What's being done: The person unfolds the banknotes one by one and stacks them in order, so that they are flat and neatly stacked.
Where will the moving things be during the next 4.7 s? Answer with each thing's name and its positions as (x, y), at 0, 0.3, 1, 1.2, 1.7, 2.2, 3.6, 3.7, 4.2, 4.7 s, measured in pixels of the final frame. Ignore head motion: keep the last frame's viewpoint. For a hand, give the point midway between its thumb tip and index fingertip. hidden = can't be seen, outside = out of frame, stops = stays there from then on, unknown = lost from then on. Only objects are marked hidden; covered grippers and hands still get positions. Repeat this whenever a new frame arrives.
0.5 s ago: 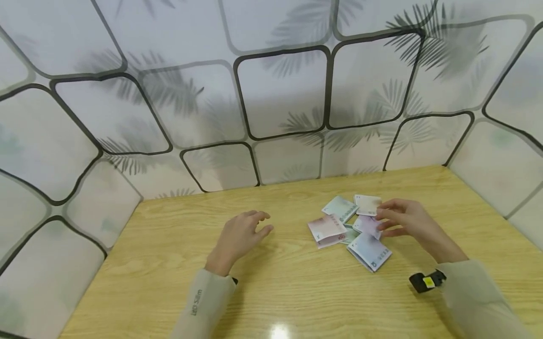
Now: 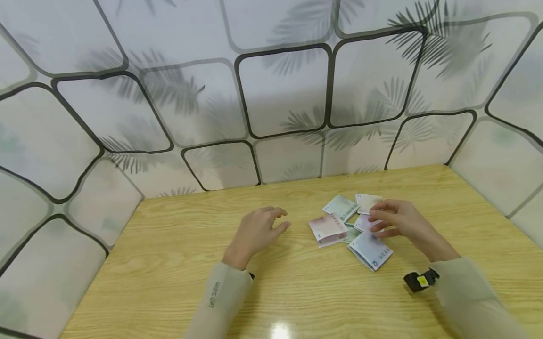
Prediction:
pink 100 banknote: (327, 229) (327, 229) (327, 229) (327, 229) (332, 228) (335, 229) (328, 219) (328, 218) (325, 212) (321, 212)
left hand: (288, 220) (295, 221) (311, 221) (316, 223) (323, 226) (332, 228) (302, 201) (298, 201) (294, 206) (287, 209)
right hand: (369, 213) (366, 215) (356, 217) (354, 219) (352, 221) (350, 223) (346, 228) (347, 226) (353, 212) (350, 212)

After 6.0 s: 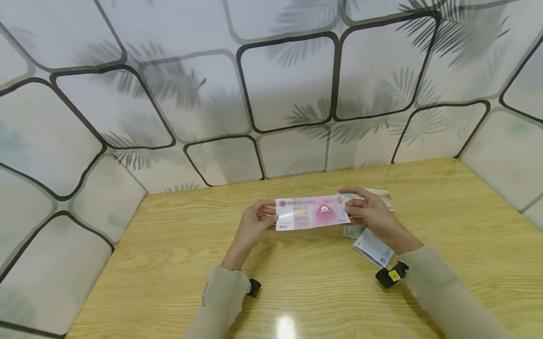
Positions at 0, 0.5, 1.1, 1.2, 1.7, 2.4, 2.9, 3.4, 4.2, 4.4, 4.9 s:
pink 100 banknote: (312, 212) (302, 216) (291, 221) (288, 221) (282, 233) (280, 250) (280, 256) (299, 253) stops
left hand: (277, 210) (269, 210) (260, 214) (257, 215) (251, 222) (253, 237) (252, 241) (255, 234) (274, 223) (281, 219) (297, 215)
right hand: (339, 199) (334, 201) (322, 205) (320, 205) (313, 217) (312, 235) (310, 236) (325, 223) (350, 206) (352, 203) (358, 198)

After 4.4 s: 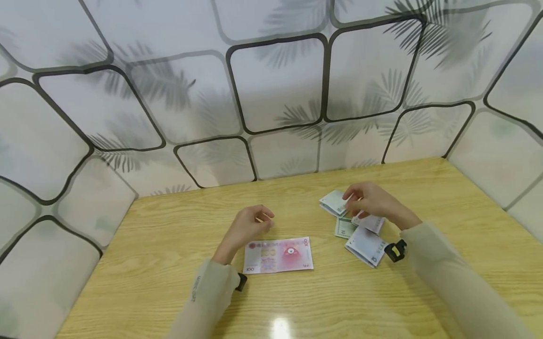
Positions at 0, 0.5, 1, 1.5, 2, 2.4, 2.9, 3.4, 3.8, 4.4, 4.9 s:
teal 50 banknote: (334, 203) (334, 203) (334, 203) (334, 203) (333, 202) (333, 203) (328, 201) (328, 200) (330, 209) (329, 194) (328, 193)
left hand: (273, 221) (289, 216) (299, 211) (305, 207) (307, 205) (308, 207) (308, 202) (309, 196) (320, 187) (305, 181) (300, 187)
right hand: (344, 203) (349, 198) (345, 196) (340, 196) (335, 198) (333, 199) (330, 190) (330, 185) (327, 193) (333, 197) (345, 187)

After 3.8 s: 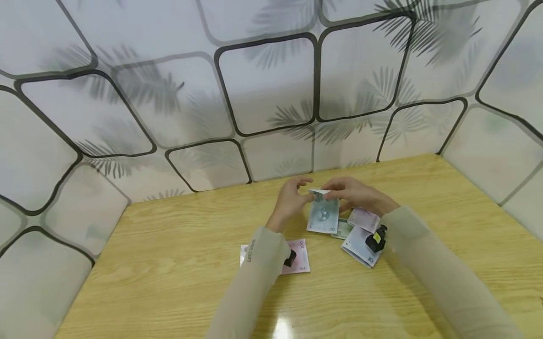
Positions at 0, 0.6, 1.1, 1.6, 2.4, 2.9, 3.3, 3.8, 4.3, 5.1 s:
teal 50 banknote: (323, 211) (322, 196) (321, 194) (317, 198) (311, 198) (309, 199) (303, 200) (299, 201) (294, 205) (286, 211)
left hand: (314, 188) (299, 182) (294, 188) (290, 190) (282, 196) (278, 199) (272, 196) (270, 199) (263, 203) (256, 211)
right hand: (321, 193) (328, 198) (339, 187) (339, 187) (337, 191) (335, 189) (328, 186) (328, 186) (322, 190) (315, 195)

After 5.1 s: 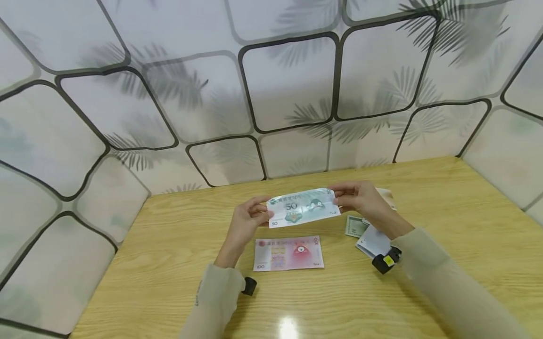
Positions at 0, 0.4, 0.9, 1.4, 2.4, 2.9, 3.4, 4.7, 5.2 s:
teal 50 banknote: (303, 207) (298, 210) (290, 215) (291, 222) (291, 233) (289, 243) (283, 250) (290, 251) (290, 251)
left hand: (272, 206) (270, 209) (265, 213) (262, 217) (258, 227) (260, 232) (259, 238) (268, 230) (286, 225)
right hand: (331, 194) (329, 197) (324, 205) (322, 209) (318, 224) (315, 232) (312, 239) (334, 214) (358, 208)

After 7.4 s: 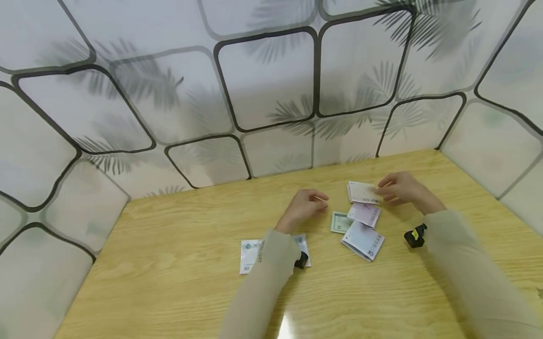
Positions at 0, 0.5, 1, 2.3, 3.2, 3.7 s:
beige 20 banknote: (363, 192) (364, 192) (366, 192) (357, 190) (347, 174) (341, 180)
left hand: (327, 202) (337, 195) (344, 193) (337, 178) (314, 174) (306, 179)
right hand: (377, 190) (374, 188) (371, 188) (361, 187) (362, 178) (358, 179)

